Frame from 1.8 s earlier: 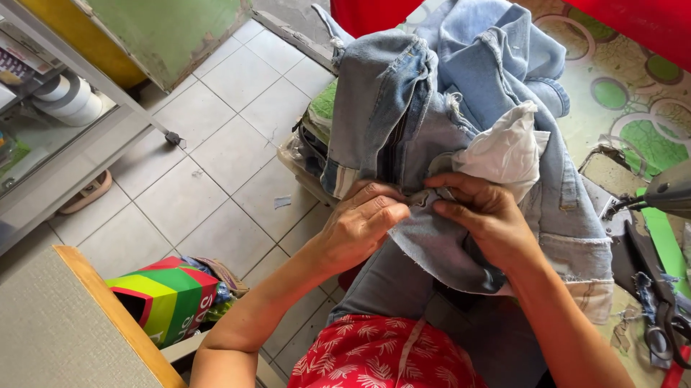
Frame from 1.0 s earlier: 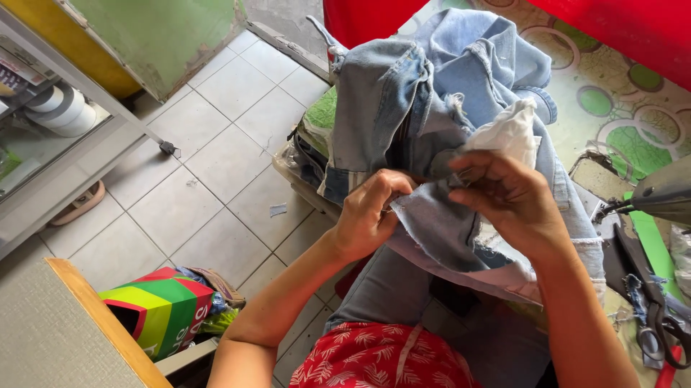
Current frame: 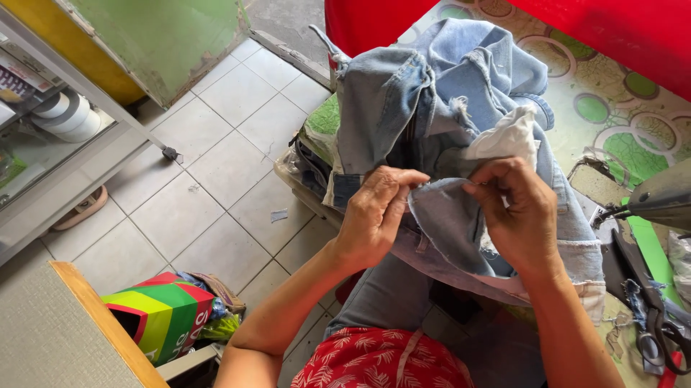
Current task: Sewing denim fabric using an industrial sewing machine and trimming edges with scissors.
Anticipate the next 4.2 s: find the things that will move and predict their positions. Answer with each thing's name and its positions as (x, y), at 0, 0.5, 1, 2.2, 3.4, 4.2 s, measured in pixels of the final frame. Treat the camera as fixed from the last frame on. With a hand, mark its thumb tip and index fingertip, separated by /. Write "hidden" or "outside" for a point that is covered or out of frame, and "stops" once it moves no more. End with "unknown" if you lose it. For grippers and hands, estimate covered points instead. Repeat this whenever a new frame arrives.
light blue denim jeans: (453, 160) (455, 161) (474, 160) (505, 134) (485, 142) (501, 125)
left hand: (405, 191)/(427, 178) (432, 201)/(435, 202) (463, 178)/(456, 175) (568, 251)/(601, 258) (561, 270)/(558, 256) (598, 247)/(588, 251)
right hand: (469, 179)/(478, 177) (460, 179)/(453, 179) (558, 307)/(601, 251) (635, 294)/(653, 275) (615, 266)/(614, 258) (622, 266)/(614, 266)

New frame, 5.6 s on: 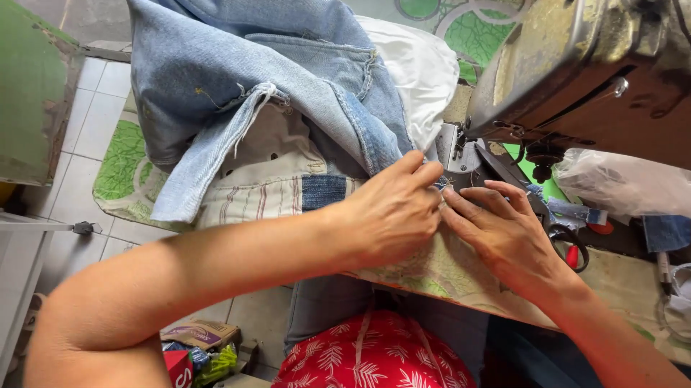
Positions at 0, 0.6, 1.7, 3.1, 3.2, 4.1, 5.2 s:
light blue denim jeans: (286, 102) (282, 98) (281, 100) (276, 107) (276, 107) (273, 103) (270, 100)
left hand: (419, 214)/(423, 207) (418, 193)/(425, 194) (437, 188)/(434, 196) (438, 179)/(440, 180) (437, 180)/(442, 178) (433, 172)/(437, 179) (430, 177)/(440, 150)
right hand: (464, 220)/(443, 209) (456, 227)/(445, 210) (434, 240)/(423, 229) (446, 224)/(447, 211) (436, 236)/(447, 212) (501, 194)/(484, 177) (460, 201)/(440, 194)

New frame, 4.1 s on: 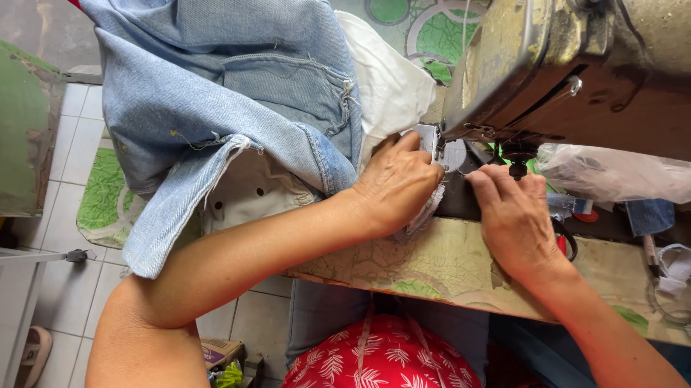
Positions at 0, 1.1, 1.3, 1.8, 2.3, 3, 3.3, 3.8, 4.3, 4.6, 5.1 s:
left hand: (419, 175)/(424, 182) (416, 180)/(424, 153) (419, 169)/(426, 143) (426, 152)/(429, 125) (427, 148)/(430, 123) (422, 141)/(430, 124) (426, 147)/(429, 123) (429, 146)/(431, 123) (427, 168)/(427, 156) (430, 173)/(425, 175) (418, 183)/(421, 181)
right hand: (488, 192)/(469, 176) (447, 202)/(427, 197) (456, 196)/(432, 186) (465, 184)/(446, 172) (469, 178)/(445, 169) (468, 177)/(446, 168) (471, 178)/(448, 168) (475, 175)/(450, 169) (447, 209)/(437, 187) (430, 203)/(431, 196) (441, 207)/(438, 208)

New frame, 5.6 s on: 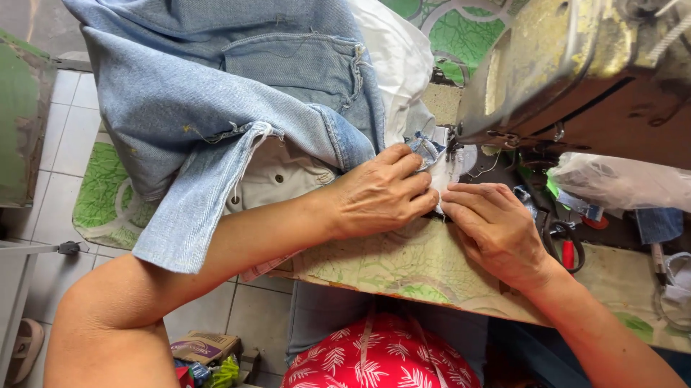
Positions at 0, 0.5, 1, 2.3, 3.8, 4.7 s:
light blue denim jeans: (259, 108) (260, 107) (258, 103) (300, 111) (272, 106) (263, 109)
left hand: (429, 193)/(427, 190) (447, 185)/(438, 190) (432, 191)/(429, 193) (446, 192)/(445, 195) (446, 177)/(437, 193) (463, 182)/(450, 181)
right hand: (452, 208)/(447, 210) (455, 203)/(450, 202) (452, 211)/(446, 208) (626, 311)/(623, 298) (688, 343)/outside (462, 190)/(462, 196)

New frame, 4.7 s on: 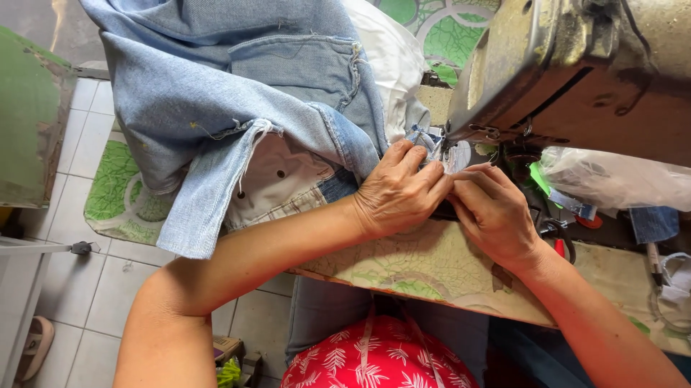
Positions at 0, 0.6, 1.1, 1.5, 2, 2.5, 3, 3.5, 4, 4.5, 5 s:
light blue denim jeans: (259, 108) (259, 106) (261, 107) (259, 102) (258, 94) (266, 77) (267, 65) (261, 63) (230, 62) (215, 99) (205, 110)
large black-handled scissors: (542, 213) (542, 213) (542, 213) (542, 213) (542, 213) (542, 213) (542, 213) (542, 213) (542, 213) (537, 219) (519, 258)
left hand: (449, 178)/(437, 178) (427, 188)/(429, 186) (427, 177)/(416, 188) (430, 184)/(430, 183) (434, 173)/(433, 170) (438, 155)/(434, 155) (441, 138)/(437, 139) (434, 130)/(428, 139) (410, 147)/(399, 154) (352, 229)/(345, 222) (359, 222)/(339, 225)
right hand: (451, 188)/(450, 193) (455, 196)/(442, 189) (455, 203)/(445, 195) (456, 199)/(445, 196) (467, 190)/(450, 184) (478, 177)/(454, 170) (482, 174)/(453, 152) (545, 161)/(543, 152) (571, 276)/(570, 263) (532, 256)/(549, 233) (543, 283)/(560, 327)

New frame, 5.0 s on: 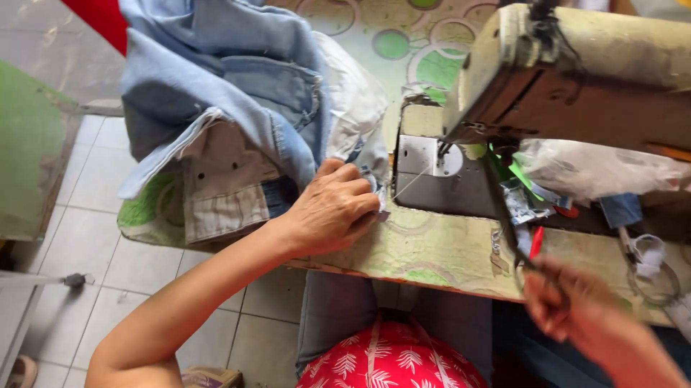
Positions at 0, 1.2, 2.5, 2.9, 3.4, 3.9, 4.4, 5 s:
light blue denim jeans: (254, 119) (237, 109) (198, 164) (174, 152) (181, 156) (199, 187) (186, 196) (208, 190)
large black-handled scissors: (514, 242) (511, 219) (518, 227) stops
left hand: (379, 210)/(362, 213) (356, 138)/(349, 141) (254, 258)/(212, 213) (45, 45)/outside outside (57, 264)/(58, 255) (159, 286)/(147, 271) (174, 289)/(179, 272)
right hand: (537, 262)/(556, 297) (538, 252)/(539, 228) (346, 161)/(348, 167) (314, 240)/(343, 172) (412, 128)/(371, 86) (407, 193)/(376, 177) (338, 235)/(310, 220) (364, 217)/(332, 208)

